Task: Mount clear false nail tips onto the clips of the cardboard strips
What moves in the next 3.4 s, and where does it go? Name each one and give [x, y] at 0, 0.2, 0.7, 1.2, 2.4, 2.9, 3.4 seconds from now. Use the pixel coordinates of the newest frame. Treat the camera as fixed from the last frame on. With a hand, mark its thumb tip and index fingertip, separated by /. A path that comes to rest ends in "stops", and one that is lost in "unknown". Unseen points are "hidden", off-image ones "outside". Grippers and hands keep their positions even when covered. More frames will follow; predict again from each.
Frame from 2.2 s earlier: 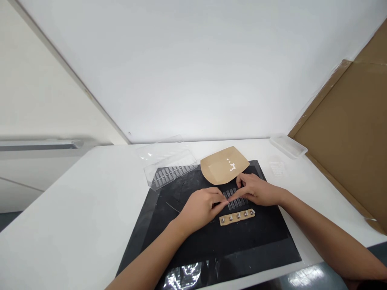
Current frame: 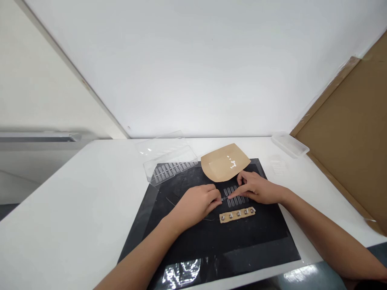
left hand: [220, 201]/[217, 203] [219, 201]/[217, 202] [210, 197]/[208, 199] [212, 198]/[214, 199] [223, 201]/[223, 201] [222, 203]/[222, 204] [219, 204]/[218, 207]

